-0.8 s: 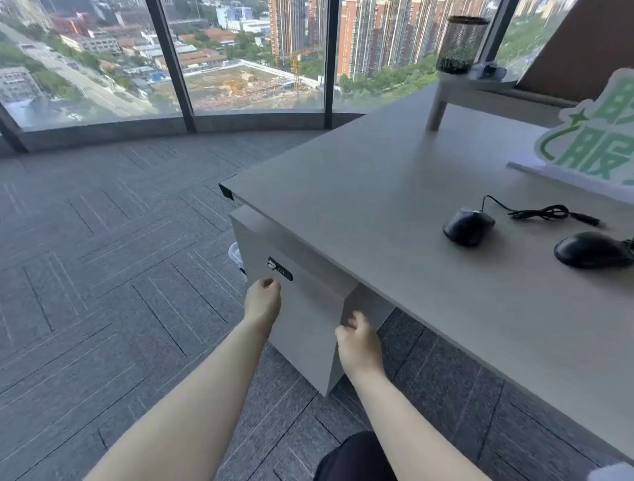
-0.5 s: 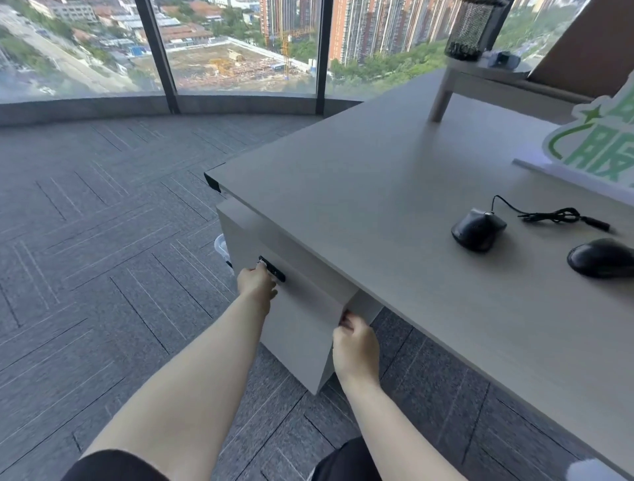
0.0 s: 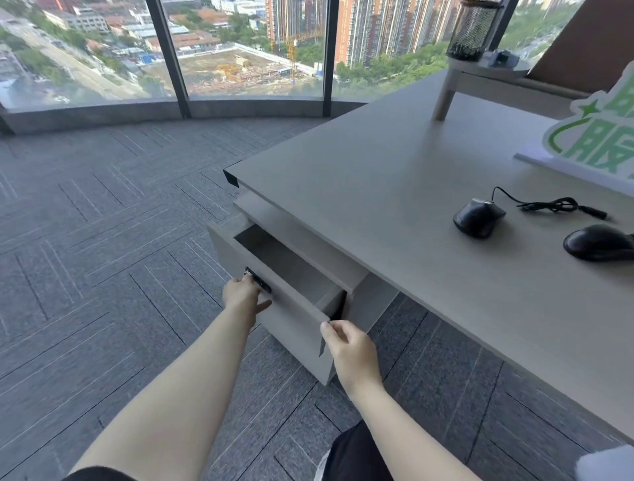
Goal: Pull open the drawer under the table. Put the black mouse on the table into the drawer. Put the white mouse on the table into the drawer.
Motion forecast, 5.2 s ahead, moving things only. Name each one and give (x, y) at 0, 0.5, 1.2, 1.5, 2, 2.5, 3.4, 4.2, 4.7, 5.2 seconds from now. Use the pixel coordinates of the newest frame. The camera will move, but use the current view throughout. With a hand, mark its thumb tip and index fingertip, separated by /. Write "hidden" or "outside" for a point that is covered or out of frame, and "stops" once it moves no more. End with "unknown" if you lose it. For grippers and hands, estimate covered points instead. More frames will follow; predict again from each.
gray cabinet drawer: (281, 277) (237, 325) (222, 316) stops
black wired mouse: (477, 218) (477, 218) (477, 218) (477, 218) (488, 213) (469, 109) (226, 283) (231, 322) stops
black wired mouse: (598, 244) (598, 244) (598, 244) (598, 244) (604, 233) (602, 150) (268, 287) (287, 312) stops
left hand: (251, 279)/(254, 280) (144, 356)/(156, 353) (224, 279)/(232, 262) (453, 224)/(453, 202) (504, 222)/(489, 197) (479, 126)/(463, 78) (239, 289)/(224, 269) (271, 267)/(272, 256) (618, 311)/(603, 281) outside
right hand: (325, 322)/(319, 333) (202, 443)/(222, 458) (351, 321)/(338, 315) (584, 258)/(589, 225) (561, 227)/(581, 222) (576, 166)/(605, 121) (264, 297)/(264, 273) (308, 269)/(295, 252) outside outside

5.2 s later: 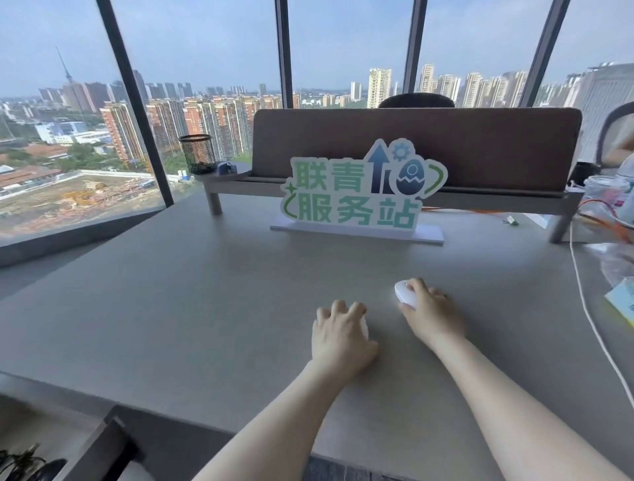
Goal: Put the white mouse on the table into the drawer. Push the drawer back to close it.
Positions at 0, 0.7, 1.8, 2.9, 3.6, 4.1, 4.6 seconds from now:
gray cabinet drawer: (54, 446) (54, 446) (54, 446) outside (32, 442) (47, 412) (39, 418)
white wireless mouse: (354, 326) outside outside outside hidden hidden hidden
white wireless mouse: (411, 295) outside outside outside outside hidden hidden
left hand: (371, 341)/(362, 309) outside outside outside outside/(4, 456) (64, 434)/(51, 414) (42, 473)/(55, 455)
right hand: (406, 304)/(414, 292) outside outside outside outside/(118, 441) (105, 431)/(123, 430) (106, 442)/(97, 462)

